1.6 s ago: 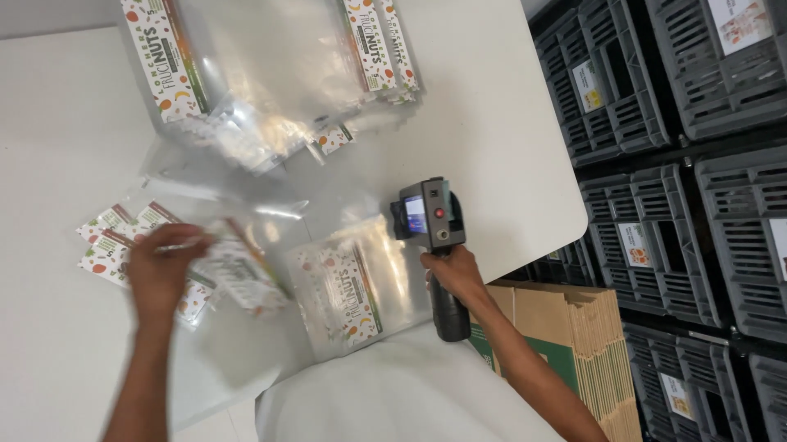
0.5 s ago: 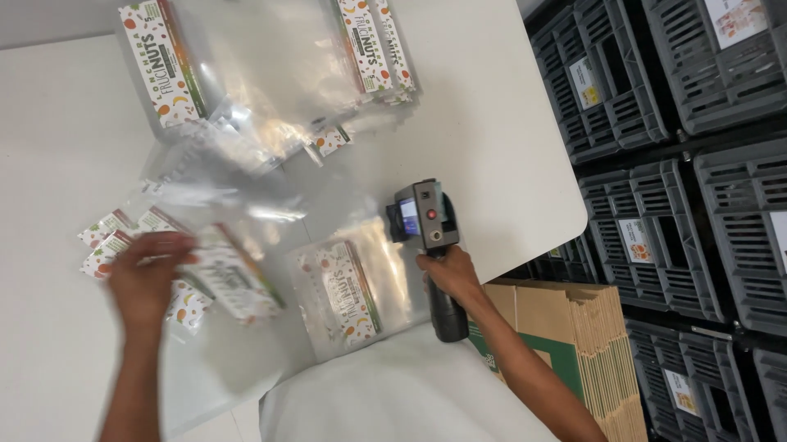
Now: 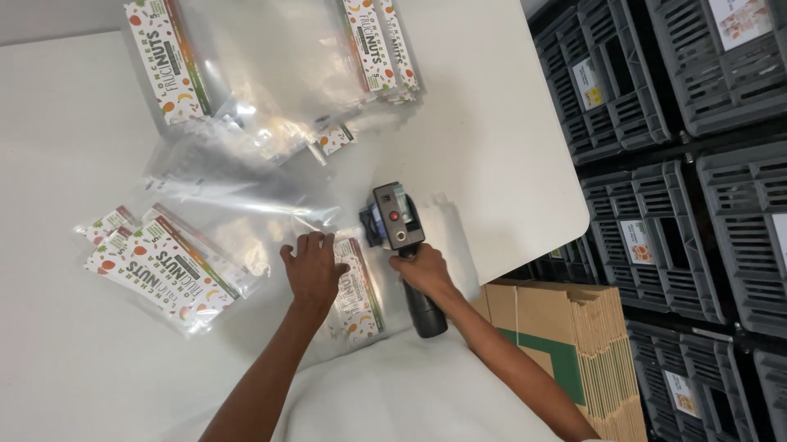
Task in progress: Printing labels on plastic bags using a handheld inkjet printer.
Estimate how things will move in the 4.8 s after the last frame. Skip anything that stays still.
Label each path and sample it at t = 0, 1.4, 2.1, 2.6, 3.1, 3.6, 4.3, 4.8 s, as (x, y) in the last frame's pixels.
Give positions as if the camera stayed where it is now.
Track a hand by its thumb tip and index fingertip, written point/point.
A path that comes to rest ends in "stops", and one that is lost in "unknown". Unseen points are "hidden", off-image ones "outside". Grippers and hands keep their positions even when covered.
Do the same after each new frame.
handheld inkjet printer: (402, 241) (440, 233) (399, 247) (441, 237) (443, 239) (385, 242) (451, 233) (466, 234)
clear FruciNuts plastic bag: hidden (385, 274) (206, 217) (206, 217) (206, 217) hidden hidden hidden
clear FruciNuts plastic bag: hidden hidden (383, 275) (387, 274) (348, 235) (213, 223) stops
left hand: (343, 267)/(329, 240) (334, 256)/(326, 245) (335, 268)/(312, 235) (337, 267)/(323, 247) (260, 236)/(263, 230) (322, 267)/(300, 234) (357, 261)/(335, 231) (352, 258)/(343, 235)
right hand: (389, 263)/(400, 267) (423, 253)/(433, 258) (385, 270)/(399, 273) (424, 259)/(435, 262) (427, 260)/(434, 266) (371, 265)/(385, 268) (433, 256)/(441, 257) (448, 255)/(454, 258)

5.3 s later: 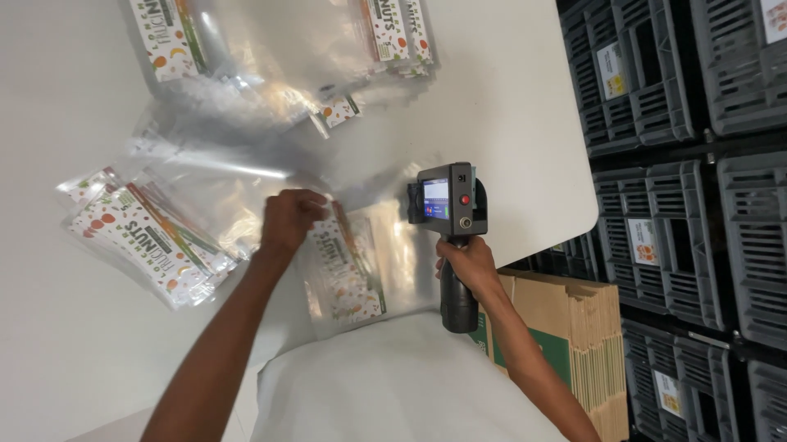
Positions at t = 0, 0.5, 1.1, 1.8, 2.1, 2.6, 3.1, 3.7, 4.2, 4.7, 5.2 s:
handheld inkjet printer: (454, 228) (449, 224) (449, 227) (427, 229) (459, 233) (415, 232) (473, 232) (475, 236) (427, 231) stops
clear FruciNuts plastic bag: (384, 246) (308, 195) (206, 190) (206, 190) (206, 190) hidden hidden hidden hidden hidden hidden
clear FruciNuts plastic bag: hidden (391, 255) (391, 255) (391, 255) (359, 229) (228, 194) (228, 194) (228, 194) hidden hidden hidden
clear FruciNuts plastic bag: hidden hidden hidden hidden (394, 256) (394, 256) (394, 256) (391, 255) (228, 191) (228, 191) hidden
clear FruciNuts plastic bag: hidden hidden hidden hidden hidden hidden hidden hidden (390, 258) (390, 258) (228, 198)
left hand: (322, 214)/(326, 204) (220, 198)/(224, 190) (372, 269)/(373, 231) (351, 240)/(340, 209) (284, 193)/(282, 195) (361, 244)/(346, 207) (376, 251)/(355, 210) (347, 217)/(345, 213) (159, 194)/(71, 159) (344, 242)/(335, 216) (118, 190)/(95, 190)
right hand: (435, 249)/(440, 253) (438, 249)/(436, 258) (429, 247)/(436, 254) (408, 249)/(423, 255) (438, 250)/(442, 259) (399, 254)/(408, 264) (448, 251)/(458, 254) (454, 255)/(458, 260) (417, 256)/(420, 266) (410, 243)/(425, 248) (414, 247)/(424, 257)

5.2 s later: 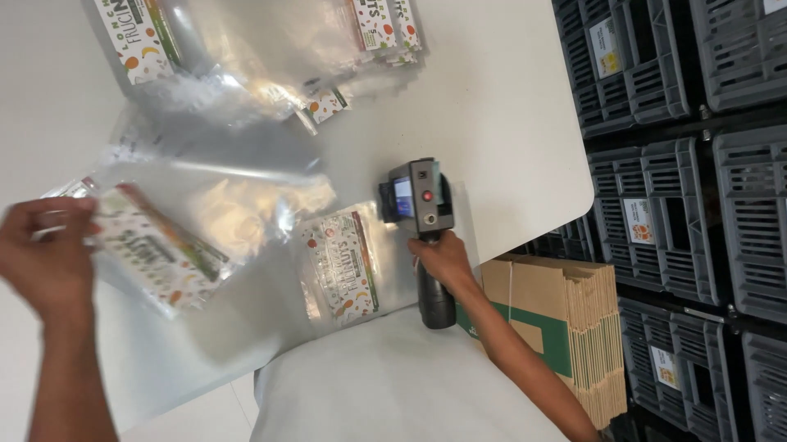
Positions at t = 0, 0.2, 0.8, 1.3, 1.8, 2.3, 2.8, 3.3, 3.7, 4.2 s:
handheld inkjet printer: (425, 223) (404, 226) (471, 226) (477, 236) (450, 240) (411, 245) (409, 234) (400, 246) (386, 238) (410, 235)
clear FruciNuts plastic bag: (385, 253) (385, 253) (385, 253) (390, 263) (344, 240) (187, 212) (187, 212) hidden hidden hidden
clear FruciNuts plastic bag: hidden hidden hidden hidden (383, 277) (383, 277) (380, 271) (196, 232) (166, 232) (166, 232)
clear FruciNuts plastic bag: hidden hidden hidden hidden hidden hidden hidden (372, 274) (372, 274) (293, 249)
left hand: (93, 202)/(68, 203) (221, 205)/(121, 198) (378, 245)/(342, 210) (344, 249)/(334, 232) (281, 239)/(267, 227) (269, 244)/(227, 222) (332, 252)/(325, 248) (78, 275)/(41, 279) (325, 276)/(297, 252) (203, 250)/(213, 244)
right hand: (407, 244)/(419, 253) (395, 250)/(399, 259) (448, 247)/(457, 248) (456, 256)/(462, 256) (434, 263)/(441, 263) (400, 272)/(411, 275) (396, 261)/(413, 258) (396, 273)/(399, 276) (377, 265)/(391, 262) (397, 261)/(407, 268)

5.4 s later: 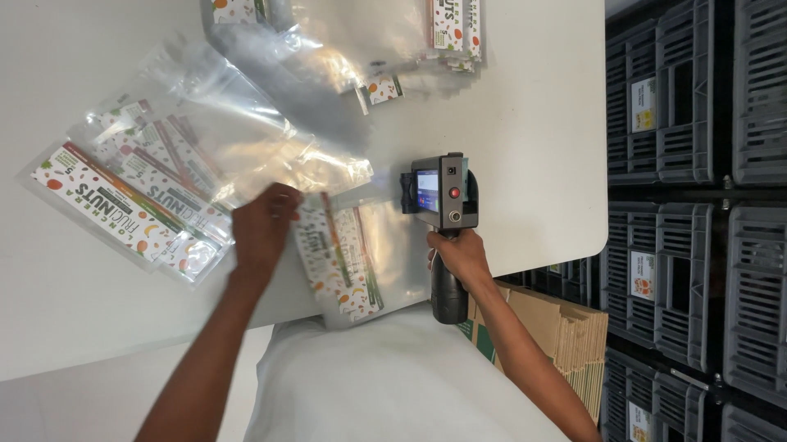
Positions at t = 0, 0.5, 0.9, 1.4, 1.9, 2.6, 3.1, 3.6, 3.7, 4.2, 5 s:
handheld inkjet printer: (445, 220) (401, 222) (438, 215) (406, 228) (445, 216) (416, 225) (445, 215) (462, 224) (446, 222) (431, 217) (564, 264)
clear FruciNuts plastic bag: (371, 239) (204, 157) (204, 157) hidden hidden hidden hidden hidden hidden hidden hidden
clear FruciNuts plastic bag: hidden (394, 252) (391, 246) (207, 160) (207, 160) hidden hidden hidden hidden hidden hidden
clear FruciNuts plastic bag: hidden hidden hidden (395, 252) (392, 248) (205, 154) (205, 154) hidden hidden hidden hidden
clear FruciNuts plastic bag: hidden hidden hidden hidden hidden (395, 252) (393, 246) (257, 175) (226, 166) (226, 166) hidden
clear FruciNuts plastic bag: hidden hidden hidden hidden hidden hidden hidden (400, 252) (400, 252) (400, 249) (232, 172)
left hand: (295, 199)/(299, 200) (257, 184)/(225, 160) (343, 221)/(332, 204) (183, 177)/(79, 159) (337, 229)/(326, 218) (159, 169)/(86, 134) (343, 226)/(332, 203) (159, 177)/(141, 163) (145, 178)/(45, 134) (348, 230)/(340, 210) (445, 238)/(494, 220)
right hand: (427, 241)/(431, 246) (387, 248)/(398, 249) (421, 236)/(427, 246) (394, 253)/(402, 260) (426, 237)/(436, 241) (406, 250)/(409, 252) (428, 238)/(436, 241) (446, 243)/(453, 246) (435, 248)/(435, 252) (415, 237)/(426, 241) (535, 269)/(541, 269)

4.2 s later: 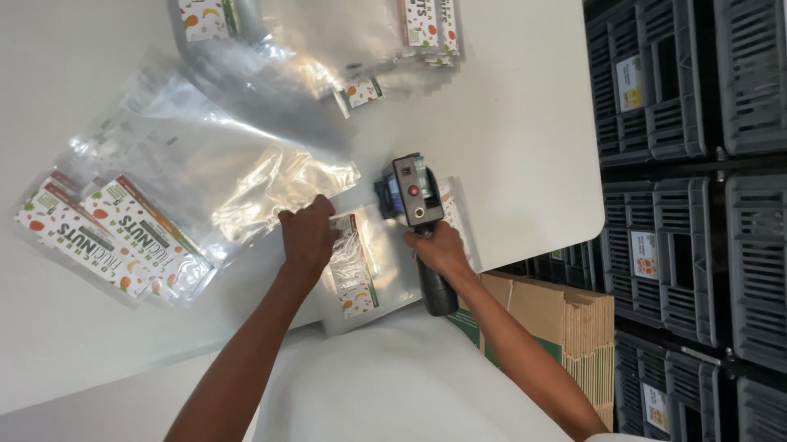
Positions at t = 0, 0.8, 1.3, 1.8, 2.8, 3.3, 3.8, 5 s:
handheld inkjet printer: (417, 217) (554, 253) (572, 264) (574, 266) (518, 223) (432, 220) (421, 213) (409, 216)
clear FruciNuts plastic bag: (389, 252) (216, 190) (216, 190) (216, 190) (216, 190) (216, 190) (216, 190) hidden
stack of clear FruciNuts bags: (392, 255) (392, 255) (394, 246) (391, 249) (410, 248) stops
clear FruciNuts plastic bag: hidden hidden hidden hidden hidden (404, 247) (402, 244) (221, 150)
left hand: (338, 237)/(328, 218) (437, 237)/(484, 215) (429, 220)/(464, 206) (431, 233)/(460, 225) (358, 224)/(338, 205) (363, 225)/(342, 219) (362, 229)/(341, 218) (350, 246)/(331, 210)
right hand: (401, 239)/(414, 241) (524, 261)/(532, 260) (549, 270)/(546, 275) (548, 272)/(544, 273) (497, 240)/(495, 234) (419, 244)/(427, 246) (409, 237)/(418, 243) (399, 240)/(410, 243)

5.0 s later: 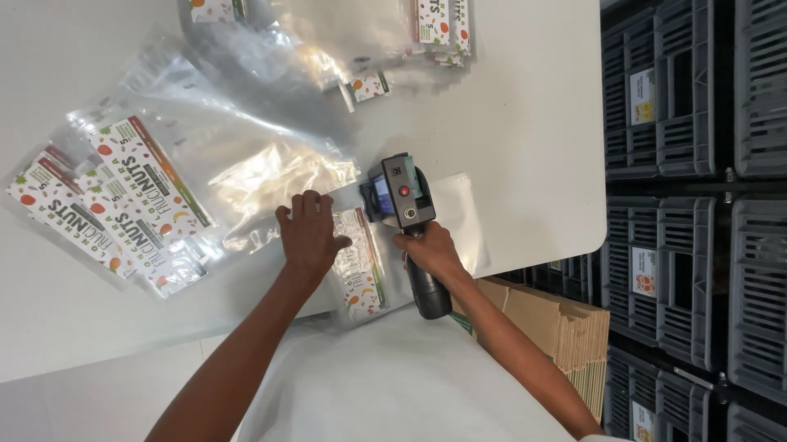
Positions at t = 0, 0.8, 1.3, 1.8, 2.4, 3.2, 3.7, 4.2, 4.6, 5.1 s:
handheld inkjet printer: (406, 219) (416, 220) (440, 210) (422, 222) (448, 214) (418, 219) (441, 218) (421, 217) (454, 213) (455, 218)
clear FruciNuts plastic bag: hidden (397, 249) (396, 247) (200, 174) (200, 174) hidden hidden hidden hidden hidden
clear FruciNuts plastic bag: hidden hidden hidden (398, 249) (397, 247) (234, 157) (234, 157) hidden hidden hidden
clear FruciNuts plastic bag: hidden hidden hidden hidden hidden (398, 249) (291, 195) (225, 172) stops
clear FruciNuts plastic bag: hidden hidden hidden hidden hidden hidden (400, 250) (400, 250) (400, 250) (345, 209)
left hand: (344, 244)/(327, 206) (130, 133)/(14, 131) (336, 232)/(325, 220) (110, 163)/(3, 154) (345, 232)/(334, 216) (340, 247)/(325, 218) (204, 201)/(189, 187) (345, 244)/(332, 218) (349, 252)/(333, 216) (259, 200)/(259, 183)
right hand: (393, 242)/(405, 245) (402, 244)/(412, 249) (422, 232)/(434, 237) (415, 249)/(418, 249) (428, 236)/(439, 239) (405, 242)/(415, 247) (432, 245)/(432, 245) (410, 241)/(420, 246) (435, 237)/(443, 242) (438, 240)/(442, 244)

